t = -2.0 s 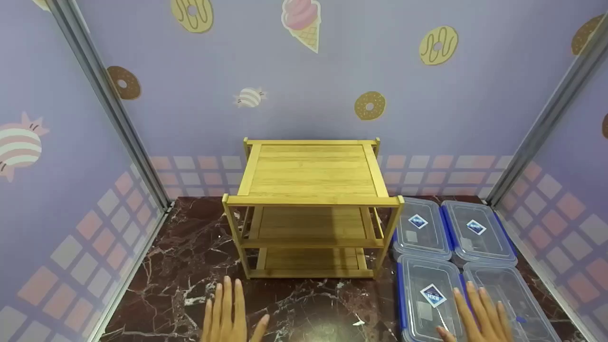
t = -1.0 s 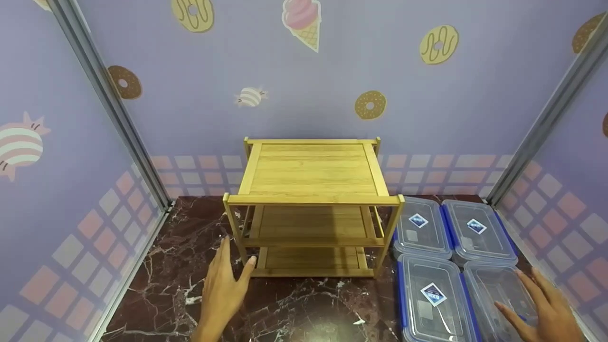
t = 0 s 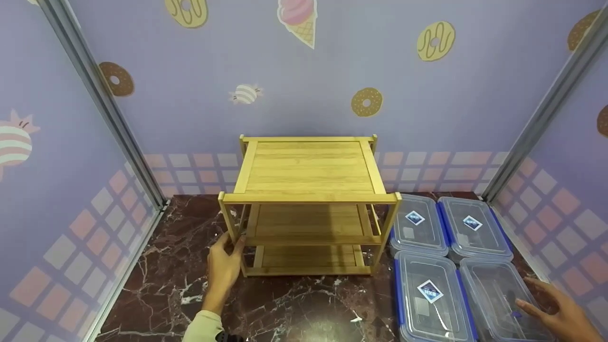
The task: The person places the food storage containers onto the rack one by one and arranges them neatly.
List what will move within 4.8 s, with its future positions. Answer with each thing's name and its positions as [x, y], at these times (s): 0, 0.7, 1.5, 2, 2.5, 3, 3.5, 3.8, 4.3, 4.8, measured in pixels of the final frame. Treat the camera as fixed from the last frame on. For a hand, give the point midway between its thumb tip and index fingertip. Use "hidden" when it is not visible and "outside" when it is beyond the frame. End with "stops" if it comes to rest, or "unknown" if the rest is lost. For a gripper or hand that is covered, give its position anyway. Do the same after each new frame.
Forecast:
clear container with light blue rimmed lid and small blue valve: [498, 300] [497, 299] [500, 299] [510, 295] [522, 290] [508, 260] [476, 229] [440, 209] [356, 181] [305, 164]

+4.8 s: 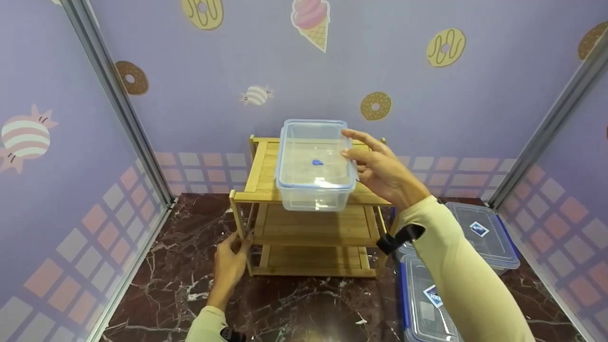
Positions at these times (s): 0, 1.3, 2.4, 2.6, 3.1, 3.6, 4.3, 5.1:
clear container with light blue rimmed lid and small blue valve: [316, 164] [296, 155] stops
right hand: [339, 140] [319, 134] [328, 143] [342, 154] [415, 202] [460, 244] [478, 282] [463, 289]

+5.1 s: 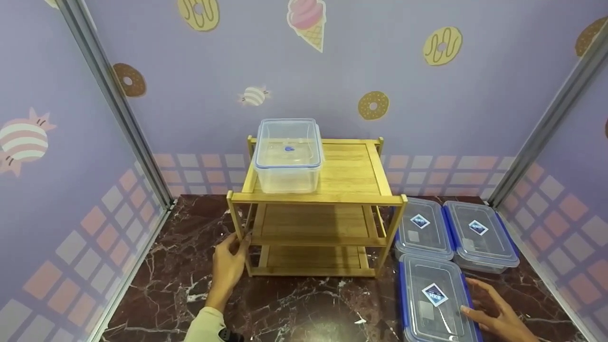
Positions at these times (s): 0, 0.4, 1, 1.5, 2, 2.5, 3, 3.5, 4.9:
clear container with blue clips and diamond label: [435, 299] [434, 299] [429, 300] [433, 297] [449, 286] [465, 253] [469, 209] [454, 175] [367, 155]
right hand: [462, 288] [458, 291] [452, 292] [456, 291] [475, 280] [496, 251] [500, 207] [482, 168] [389, 133]

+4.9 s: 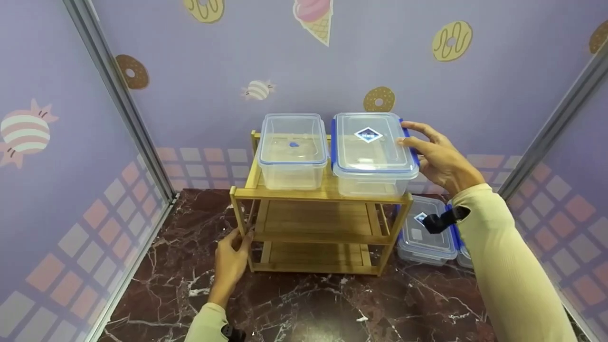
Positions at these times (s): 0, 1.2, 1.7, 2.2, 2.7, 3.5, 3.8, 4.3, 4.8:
right hand: [396, 130] [405, 134] [440, 164] [442, 208] [448, 223] [442, 231] [438, 230] [432, 227] [433, 232]

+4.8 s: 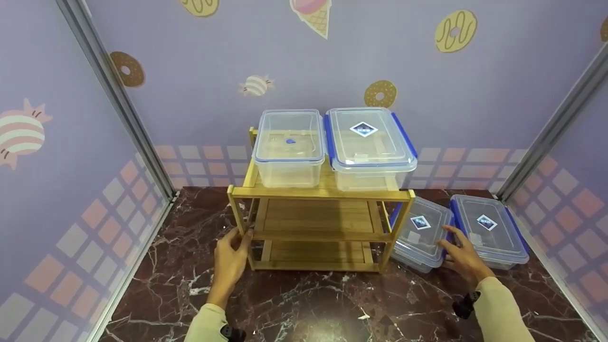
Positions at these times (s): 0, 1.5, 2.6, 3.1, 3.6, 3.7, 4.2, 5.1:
clear container with blue clips and diamond label: [420, 233] [441, 228] [468, 271] [453, 281] [426, 289] [418, 291] [367, 291] [306, 258]
right hand: [436, 229] [462, 228] [495, 275] [482, 286] [457, 295] [449, 296] [397, 292] [333, 248]

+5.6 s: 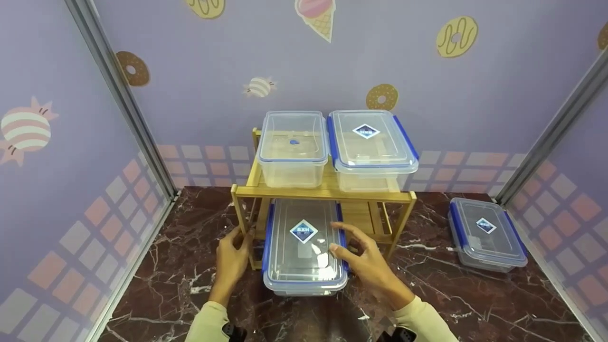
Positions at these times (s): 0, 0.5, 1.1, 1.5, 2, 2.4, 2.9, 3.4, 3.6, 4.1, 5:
clear container with blue clips and diamond label: [305, 243] [303, 234] [302, 226] [298, 220] [297, 215] [293, 211] stops
right hand: [328, 231] [327, 234] [324, 233] [315, 237] [309, 234] [303, 232] [299, 231] [326, 252] [360, 259] [467, 252] [519, 245]

